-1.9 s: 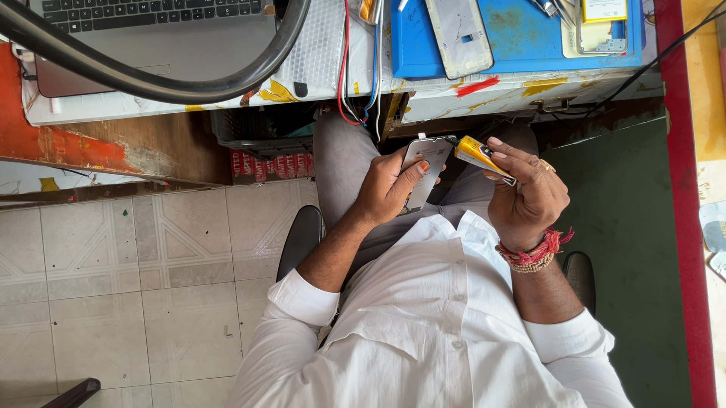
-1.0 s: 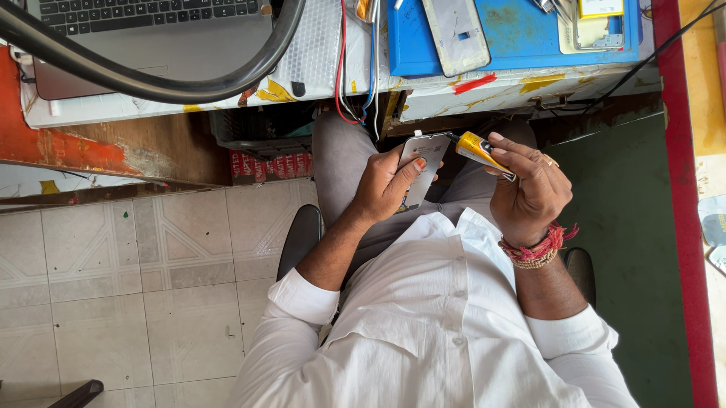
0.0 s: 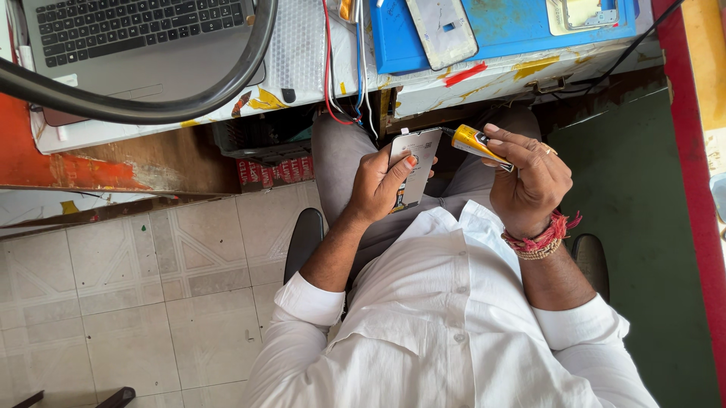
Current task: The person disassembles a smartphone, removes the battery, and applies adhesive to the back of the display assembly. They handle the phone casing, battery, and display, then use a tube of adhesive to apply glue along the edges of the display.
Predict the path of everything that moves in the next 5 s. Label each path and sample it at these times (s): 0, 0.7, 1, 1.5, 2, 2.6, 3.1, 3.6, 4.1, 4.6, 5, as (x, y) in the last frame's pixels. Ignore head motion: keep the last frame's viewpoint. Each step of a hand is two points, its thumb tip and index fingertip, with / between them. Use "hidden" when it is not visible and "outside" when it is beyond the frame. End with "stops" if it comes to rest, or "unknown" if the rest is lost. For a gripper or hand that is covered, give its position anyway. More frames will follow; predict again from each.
grey phone display assembly: (413, 168) (399, 162) (401, 164) (402, 163) (404, 164) (411, 167) (410, 166) (409, 165) (408, 164) (405, 161) (403, 159)
yellow and white adhesive tube: (480, 146) (457, 149) (449, 150) (453, 150) (450, 151) (443, 154) (442, 154) (440, 155) (439, 158) stops
left hand: (411, 158)/(423, 148) (392, 142)/(401, 132) (403, 150)/(405, 138) (406, 153)/(407, 143) (406, 152)/(408, 142) (407, 153)/(408, 141) (406, 152)/(408, 140) (404, 150)/(406, 139) (402, 150)/(404, 138) (398, 147)/(399, 138) (396, 145)/(396, 135)
right hand: (494, 140)/(497, 144) (465, 150)/(476, 144) (458, 153)/(466, 148) (461, 151)/(470, 150) (460, 154)/(465, 150) (458, 160)/(457, 152) (464, 162)/(455, 153) (467, 166)/(453, 156) (456, 165)/(451, 159) stops

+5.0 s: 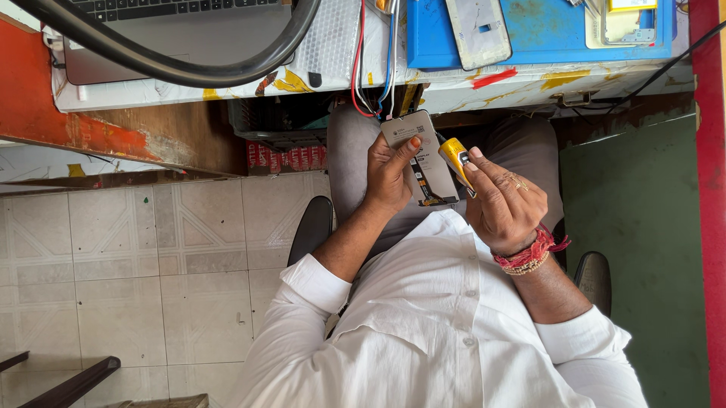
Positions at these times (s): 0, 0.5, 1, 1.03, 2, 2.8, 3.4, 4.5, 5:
grey phone display assembly: (420, 158) (418, 157) (418, 156) (417, 156) (411, 151) (403, 148) (401, 143) (391, 136) (387, 134)
yellow and white adhesive tube: (457, 162) (458, 165) (457, 168) (457, 169) (455, 174) (453, 178) (453, 179) stops
left hand: (415, 142)/(415, 133) (414, 141)/(414, 131) (413, 139)/(413, 129) (412, 139)/(413, 129) (405, 133)/(406, 124) (397, 128)/(401, 119) (393, 127)/(393, 118) (380, 120)/(380, 111) (374, 117)/(373, 107)
right hand: (475, 171)/(469, 164) (476, 173)/(470, 166) (478, 176)/(470, 171) (479, 176)/(470, 171) (477, 181)/(466, 175) (475, 182)/(464, 177) (473, 183)/(464, 180) (474, 185)/(461, 182) (469, 186)/(460, 184)

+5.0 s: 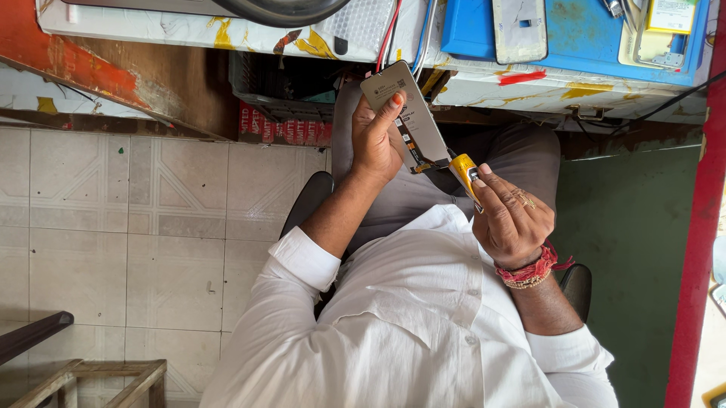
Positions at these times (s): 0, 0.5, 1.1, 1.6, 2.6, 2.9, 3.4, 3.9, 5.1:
grey phone display assembly: (405, 118) (402, 115) (398, 111) (398, 110) (400, 108) (399, 107) (399, 107) (395, 109) (460, 126)
yellow and white adhesive tube: (467, 178) (467, 181) (467, 183) (468, 184) (467, 185) (466, 185) (467, 185) (555, 169) (535, 130)
left hand: (395, 99)/(394, 88) (391, 97)/(392, 86) (386, 94)/(386, 81) (384, 91)/(385, 80) (386, 90)/(386, 80) (385, 89)/(386, 78) (385, 90)/(385, 79) (377, 86)/(378, 79) (431, 125)/(434, 95)
right hand: (485, 183)/(477, 179) (487, 185)/(478, 182) (488, 186)/(479, 185) (487, 186)/(480, 186) (484, 186)/(476, 185) (486, 187)/(475, 186) (486, 187)/(478, 184) (563, 172)/(560, 163) (497, 149)/(528, 125)

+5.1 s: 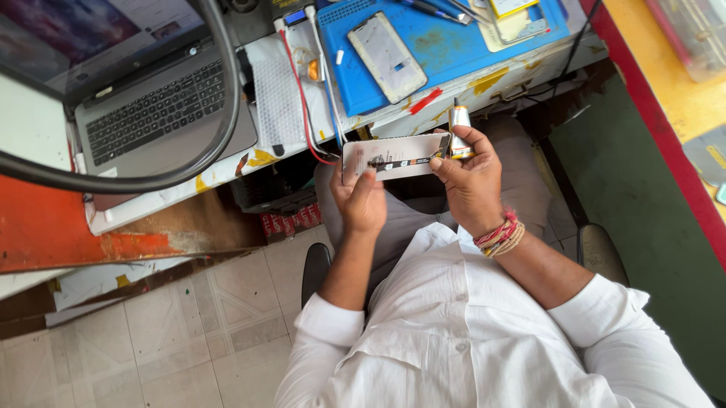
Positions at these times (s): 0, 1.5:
yellow and white adhesive tube: (461, 131) (468, 151)
left hand: (365, 170)/(362, 144) (392, 167)/(388, 168)
right hand: (436, 161)/(455, 129) (473, 155)/(477, 141)

